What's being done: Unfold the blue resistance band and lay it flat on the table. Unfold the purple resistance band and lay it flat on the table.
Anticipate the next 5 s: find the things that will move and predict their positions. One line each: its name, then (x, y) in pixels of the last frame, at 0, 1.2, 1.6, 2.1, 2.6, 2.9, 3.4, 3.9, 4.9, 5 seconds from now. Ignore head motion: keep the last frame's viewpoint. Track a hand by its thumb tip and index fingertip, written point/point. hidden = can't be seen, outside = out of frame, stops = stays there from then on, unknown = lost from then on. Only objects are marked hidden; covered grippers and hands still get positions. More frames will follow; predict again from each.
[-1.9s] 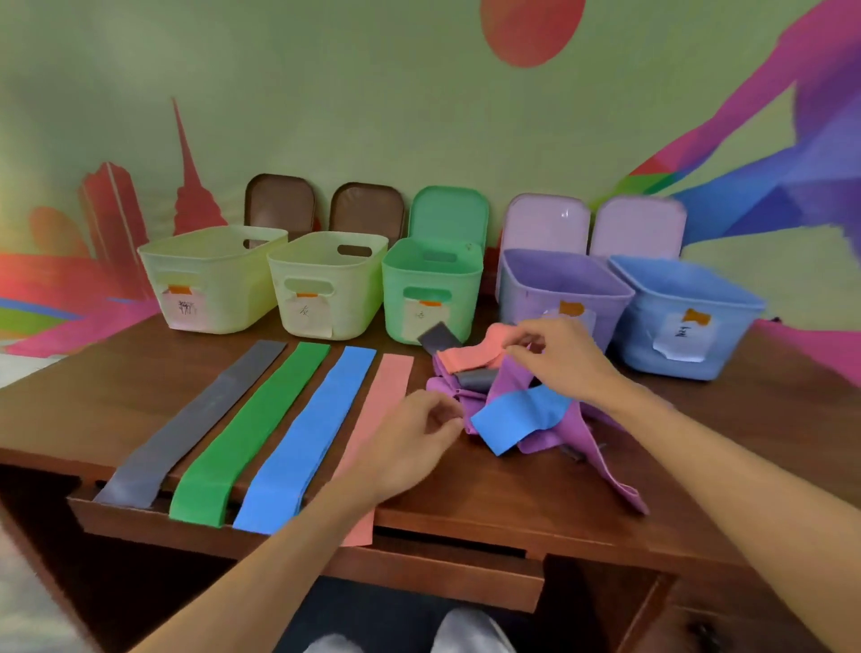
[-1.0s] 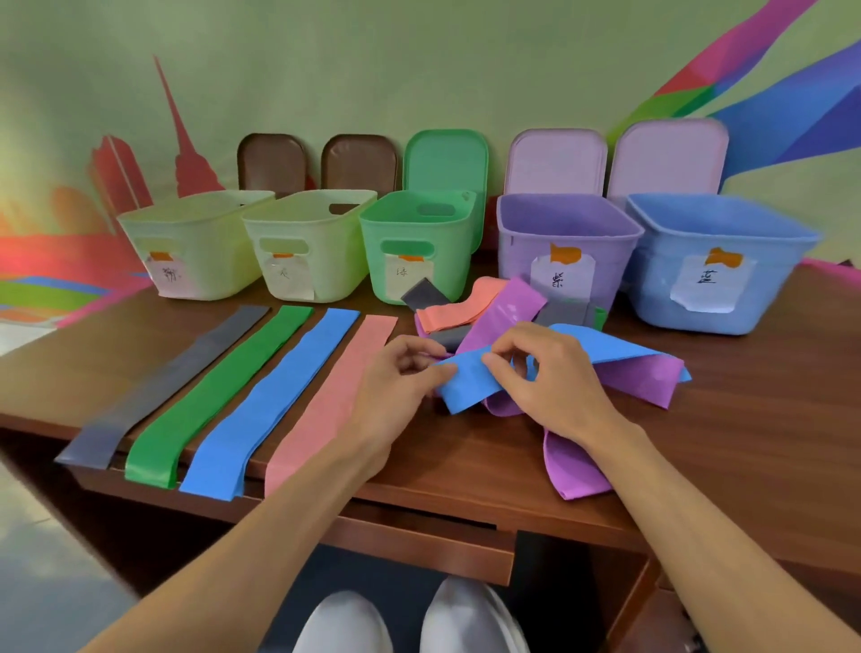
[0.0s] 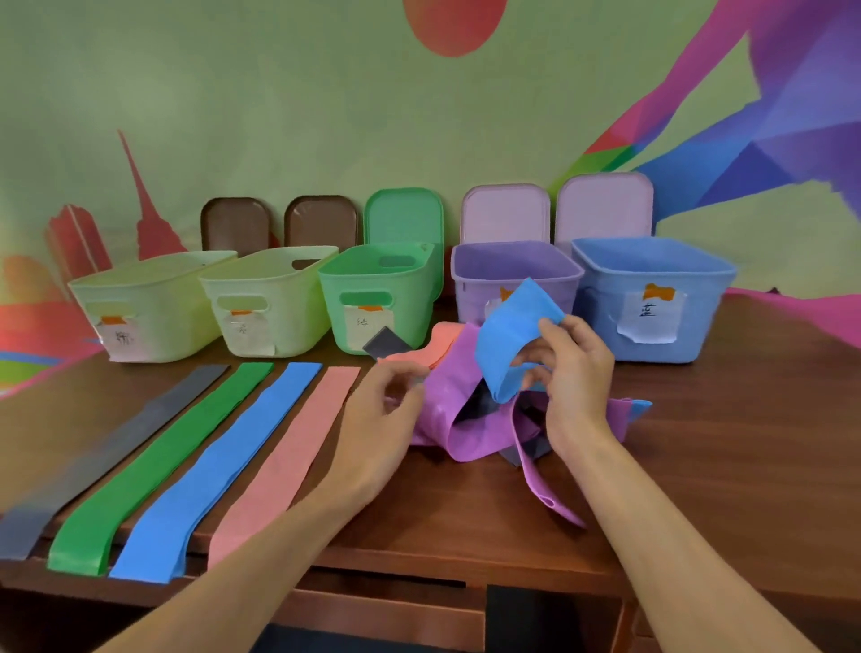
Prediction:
blue resistance band: (511, 339) (513, 321) (519, 347) (400, 347) (237, 425) (216, 448) (225, 457) (221, 466) stops
left hand: (416, 385)/(431, 368) (492, 316)/(461, 322) (473, 353)/(465, 358) (361, 331)/(367, 345) (209, 434)/(215, 438) (194, 458)/(188, 459) (210, 462)/(205, 458) (221, 432)/(217, 418) (498, 423)/(511, 416) (508, 421)/(515, 411)
right hand: (541, 325)/(540, 330) (597, 333)/(601, 323) (619, 343)/(615, 338) (536, 308)/(530, 302) (360, 321)/(362, 315) (314, 338)/(317, 338) (316, 358)/(312, 362) (314, 338)/(316, 338) (531, 357)/(529, 361) (544, 365)/(543, 367)

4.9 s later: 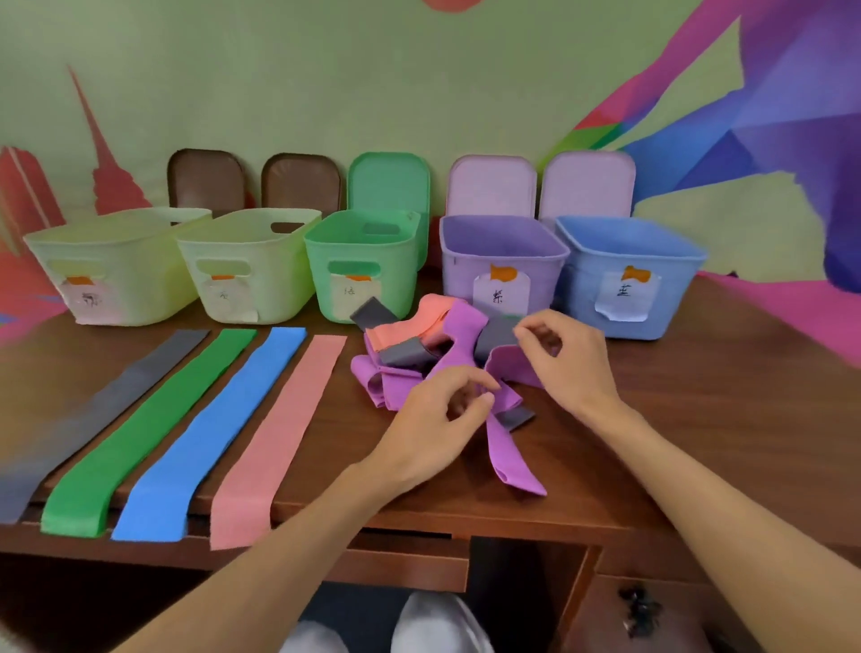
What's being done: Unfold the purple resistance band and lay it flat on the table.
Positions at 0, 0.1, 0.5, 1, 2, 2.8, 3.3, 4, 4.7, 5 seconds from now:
purple resistance band: (503, 370) (503, 370) (511, 371) (524, 398) (552, 403) (176, 368) (50, 382) (57, 410) (55, 401) (55, 401)
left hand: (489, 394)/(500, 387) (498, 391)/(505, 383) (515, 421)/(514, 369) (474, 415)/(491, 375) (509, 431)/(513, 426) (136, 395)/(152, 401) outside outside/(4, 396) (297, 388)/(312, 378) (416, 394)/(428, 370)
right hand: (519, 331)/(517, 335) (530, 340)/(529, 341) (590, 337)/(590, 353) (603, 338)/(613, 336) (626, 280)/(635, 279) (299, 249)/(302, 244) (171, 291)/(169, 287) (152, 320)/(153, 308) (353, 319)/(350, 319) (487, 320)/(481, 319)

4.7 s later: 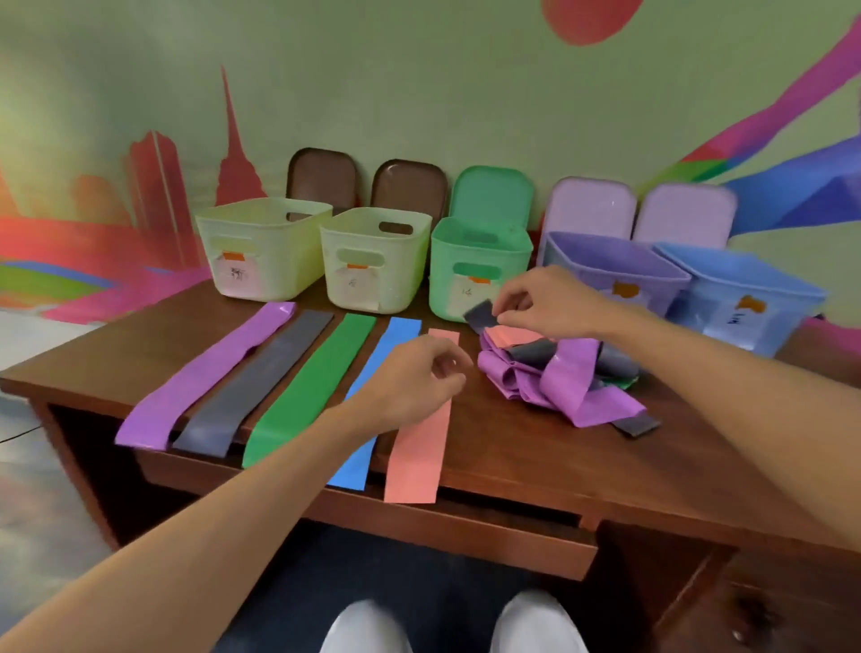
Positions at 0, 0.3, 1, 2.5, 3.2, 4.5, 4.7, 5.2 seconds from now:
purple resistance band: (570, 380) (570, 380) (567, 365) (668, 306) (427, 329) (208, 369) (210, 370) (221, 356)
left hand: (461, 372)/(471, 365) (557, 390)/(567, 371) (559, 384)/(556, 369) (649, 312)/(641, 311) (385, 321)/(381, 342) (193, 373)/(185, 372) (200, 373)/(187, 368) (305, 347)/(318, 333)
right hand: (502, 317)/(495, 317) (619, 332)/(611, 330) (601, 327)/(599, 318) (761, 292)/(763, 288) (519, 281)/(525, 277) (282, 303)/(283, 303) (287, 298)/(288, 294) (368, 308)/(363, 312)

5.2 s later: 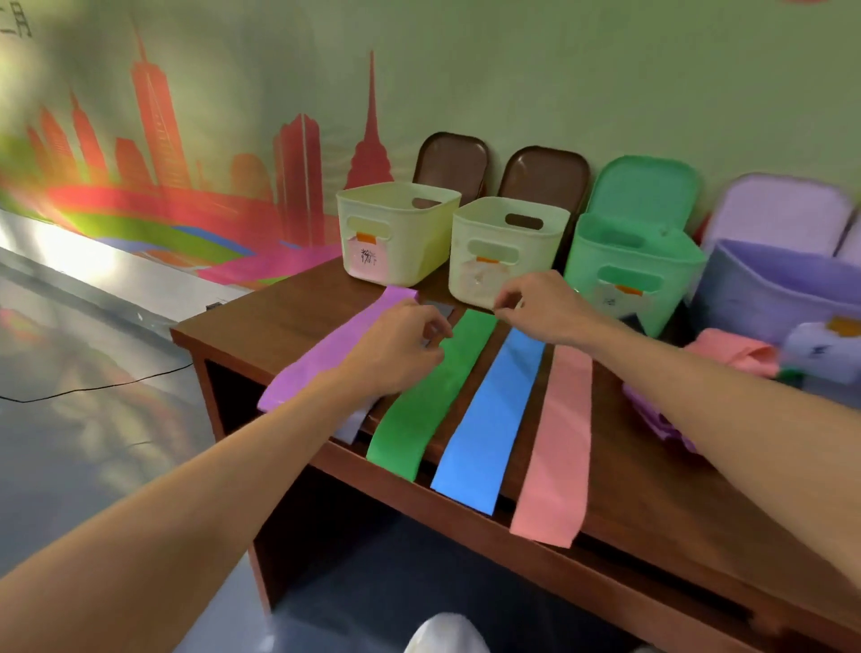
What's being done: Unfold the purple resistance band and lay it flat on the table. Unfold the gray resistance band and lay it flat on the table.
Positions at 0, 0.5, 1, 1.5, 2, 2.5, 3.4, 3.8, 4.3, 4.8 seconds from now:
gray resistance band: (741, 435) (741, 435) (704, 402) (701, 400) (767, 398) (808, 365) outside (829, 425) (603, 398) (424, 349)
left hand: (437, 344)/(450, 331) (693, 419)/(709, 415) (701, 417)/(721, 417) (705, 401)/(713, 392) (771, 401)/(825, 394) (820, 327)/(795, 321) (800, 350)/(788, 379) (743, 391)/(717, 402) (524, 382)/(510, 406) (376, 381)/(374, 387)
right hand: (500, 309)/(494, 313) (765, 362)/(747, 356) (747, 424)/(736, 403) (750, 420)/(735, 405) outside/(822, 377) (847, 409)/(857, 406) outside outside (721, 342)/(735, 327) (516, 271)/(519, 264)

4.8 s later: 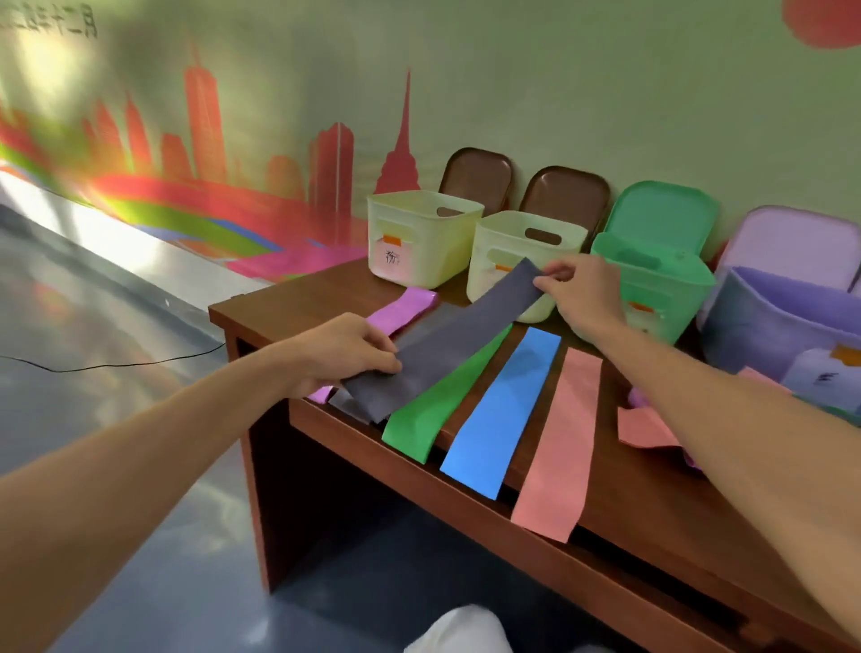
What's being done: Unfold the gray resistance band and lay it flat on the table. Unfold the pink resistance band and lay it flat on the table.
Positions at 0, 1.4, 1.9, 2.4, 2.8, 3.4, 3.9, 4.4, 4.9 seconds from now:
gray resistance band: (447, 342) (400, 358) stops
pink resistance band: (651, 427) (651, 427) (651, 427) (674, 420) (705, 428) (815, 403) outside outside (829, 439)
left hand: (399, 369)/(397, 374) (452, 353)/(461, 338) (665, 417)/(674, 408) (656, 388)/(635, 387) (727, 414)/(737, 411) (799, 454)/(778, 434) outside/(842, 455) outside (818, 429)/(801, 448)
right hand: (538, 280)/(541, 273) (520, 317)/(515, 321) (742, 379)/(728, 377) (733, 421)/(721, 415) (745, 415)/(735, 389) outside outside outside outside

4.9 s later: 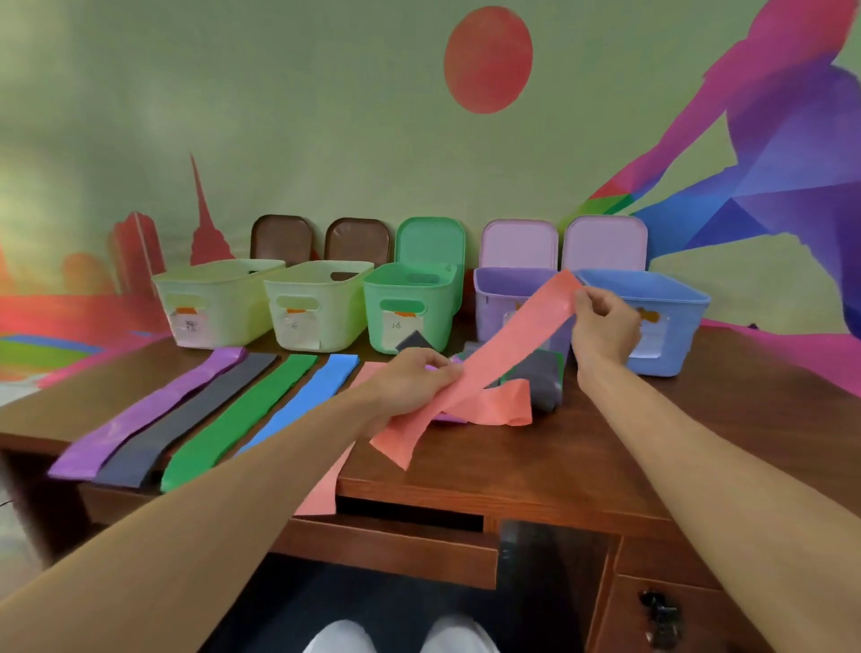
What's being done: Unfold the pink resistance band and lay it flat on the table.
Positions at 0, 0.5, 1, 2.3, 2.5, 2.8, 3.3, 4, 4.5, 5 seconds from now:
pink resistance band: (482, 366) (365, 400) (337, 423) (351, 419) stops
pink resistance band: (495, 404) (495, 404) (495, 404) (495, 404) (495, 404) (482, 409) (474, 399) (509, 405) (516, 383) (429, 393)
left hand: (463, 361)/(464, 378) (336, 420)/(329, 431) (322, 446)/(322, 432) (441, 395)/(450, 388) (442, 381)/(449, 368) (455, 391)/(451, 388) (452, 388)/(444, 388) (453, 384)/(446, 390) (456, 379)/(454, 387) (382, 400)/(390, 405)
right hand: (582, 295)/(572, 294) (436, 307)/(435, 306) (376, 340)/(377, 341) (486, 343)/(480, 343) (518, 354)/(519, 365) (525, 376)/(510, 391) (521, 389)/(521, 385) (572, 418)/(572, 405) (603, 383)/(605, 365) (521, 334)/(516, 331)

